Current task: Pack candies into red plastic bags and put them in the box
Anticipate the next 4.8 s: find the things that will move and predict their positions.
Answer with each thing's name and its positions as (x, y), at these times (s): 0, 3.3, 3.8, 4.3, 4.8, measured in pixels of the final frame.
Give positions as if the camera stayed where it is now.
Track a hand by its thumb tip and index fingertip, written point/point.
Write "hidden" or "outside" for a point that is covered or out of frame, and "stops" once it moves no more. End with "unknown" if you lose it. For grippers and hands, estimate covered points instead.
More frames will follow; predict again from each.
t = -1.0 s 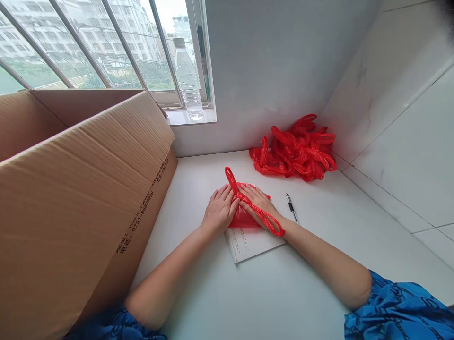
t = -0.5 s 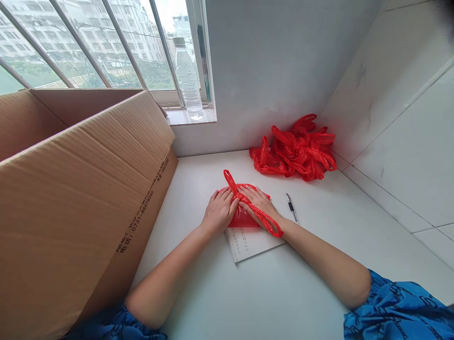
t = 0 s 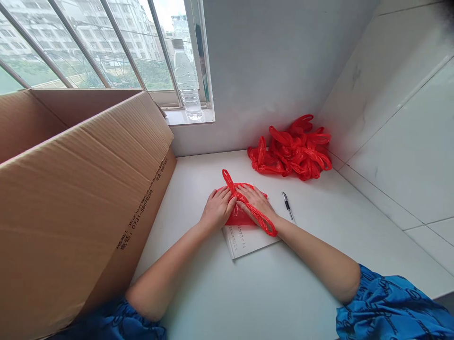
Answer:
red plastic bag with candies: (264, 160) (264, 160) (264, 160) (253, 154) (234, 209)

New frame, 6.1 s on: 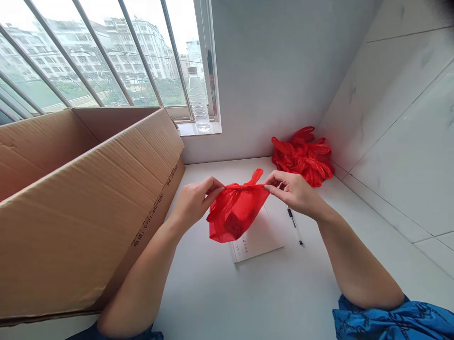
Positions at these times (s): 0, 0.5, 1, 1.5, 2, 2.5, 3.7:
red plastic bag with candies: (236, 211) (236, 211) (238, 209) (238, 194) (233, 218) (241, 224) (246, 221)
left hand: (221, 190)/(221, 194) (237, 200)/(238, 198) (235, 197)/(235, 189) (203, 173)/(200, 170) (212, 197)/(213, 213) (220, 227)/(218, 221) (237, 216)/(237, 212)
right hand: (266, 188)/(266, 194) (247, 199)/(246, 198) (259, 196)/(257, 190) (283, 173)/(284, 177) (253, 215)/(245, 200) (263, 238)/(249, 207) (267, 209)/(259, 205)

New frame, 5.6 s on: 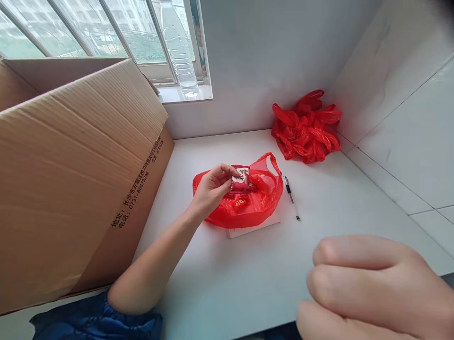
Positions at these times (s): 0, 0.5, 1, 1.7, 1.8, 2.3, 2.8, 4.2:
left hand: (239, 180)/(238, 180) (245, 186)/(242, 178) (241, 183)/(240, 170) (236, 178)/(238, 170) (236, 179)/(238, 173) (235, 178)/(236, 179) (235, 177)/(231, 184) (236, 177)/(239, 182)

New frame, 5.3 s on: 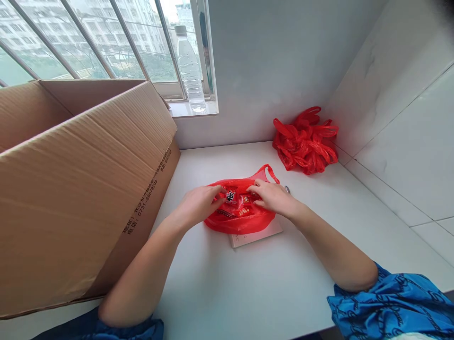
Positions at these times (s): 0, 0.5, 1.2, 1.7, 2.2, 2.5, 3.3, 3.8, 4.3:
small red and gold candy: hidden hidden (242, 189) (241, 191) (240, 188) (240, 191) (240, 189) (242, 179) (242, 178)
left hand: (226, 200)/(225, 204) (229, 199)/(227, 203) (241, 192)/(238, 197) (241, 190)/(238, 198) (238, 187)/(234, 198) (239, 191)/(234, 199) (239, 185)/(236, 193) (240, 186)/(233, 196) (238, 183)/(227, 195)
right hand: (258, 199)/(250, 194) (247, 204)/(245, 200) (247, 186)/(248, 193) (243, 188)/(250, 197) (244, 184)/(249, 192) (243, 190)/(243, 188) (243, 190)/(245, 189) (248, 175)/(249, 188) (249, 179)/(255, 191)

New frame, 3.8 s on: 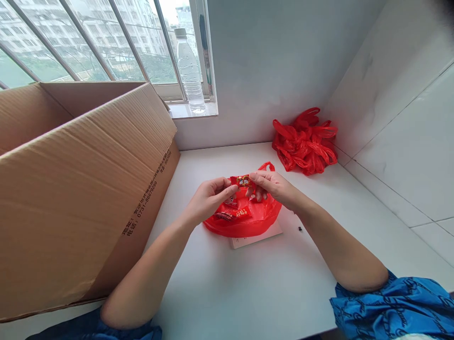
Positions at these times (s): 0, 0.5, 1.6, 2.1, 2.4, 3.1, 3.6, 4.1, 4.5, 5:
small red and gold candy: (242, 180) (242, 179) (240, 182) (239, 182) (238, 192) hidden hidden hidden hidden hidden
small red candy with white print: hidden hidden hidden hidden hidden (242, 194) (242, 191) (240, 185) stops
left hand: (240, 187)/(233, 197) (238, 184)/(227, 196) (236, 185)/(230, 195) (232, 186)/(226, 196) (230, 192)/(222, 203) (240, 192)/(233, 205) (239, 190)/(238, 193) (237, 183)/(232, 189) (241, 187)/(238, 187) (239, 184)/(236, 189)
right hand: (248, 176)/(249, 189) (249, 180)/(255, 192) (249, 182)/(255, 196) (255, 179)/(259, 191) (256, 194)/(255, 195) (249, 198)/(243, 194) (247, 186)/(248, 193) (247, 180)/(249, 189) (246, 183)/(247, 191) (244, 183)/(245, 189)

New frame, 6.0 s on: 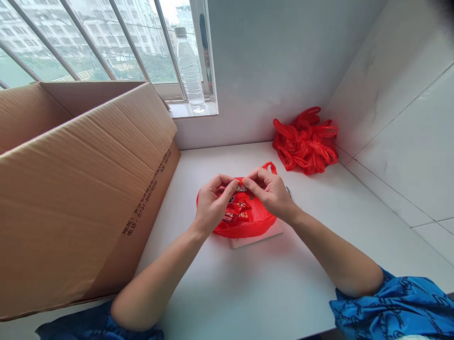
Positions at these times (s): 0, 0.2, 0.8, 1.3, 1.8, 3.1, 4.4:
small red candy with white print: (240, 186) (240, 185) (240, 177) (241, 177) (238, 183) hidden hidden
dark red candy packet with black emblem: (231, 199) (231, 199) (231, 199) (231, 199) (231, 199) (230, 196) (236, 183)
left hand: (240, 182)/(237, 188) (236, 181)/(239, 186) (235, 181)/(233, 192) (234, 181)/(232, 192) (235, 181)/(230, 189) (222, 185)/(227, 182) (231, 179)/(227, 189)
right hand: (244, 181)/(246, 188) (244, 181)/(247, 187) (245, 180)/(250, 191) (247, 180)/(252, 191) (241, 191)/(245, 195) (247, 190)/(242, 186) (241, 185)/(238, 185)

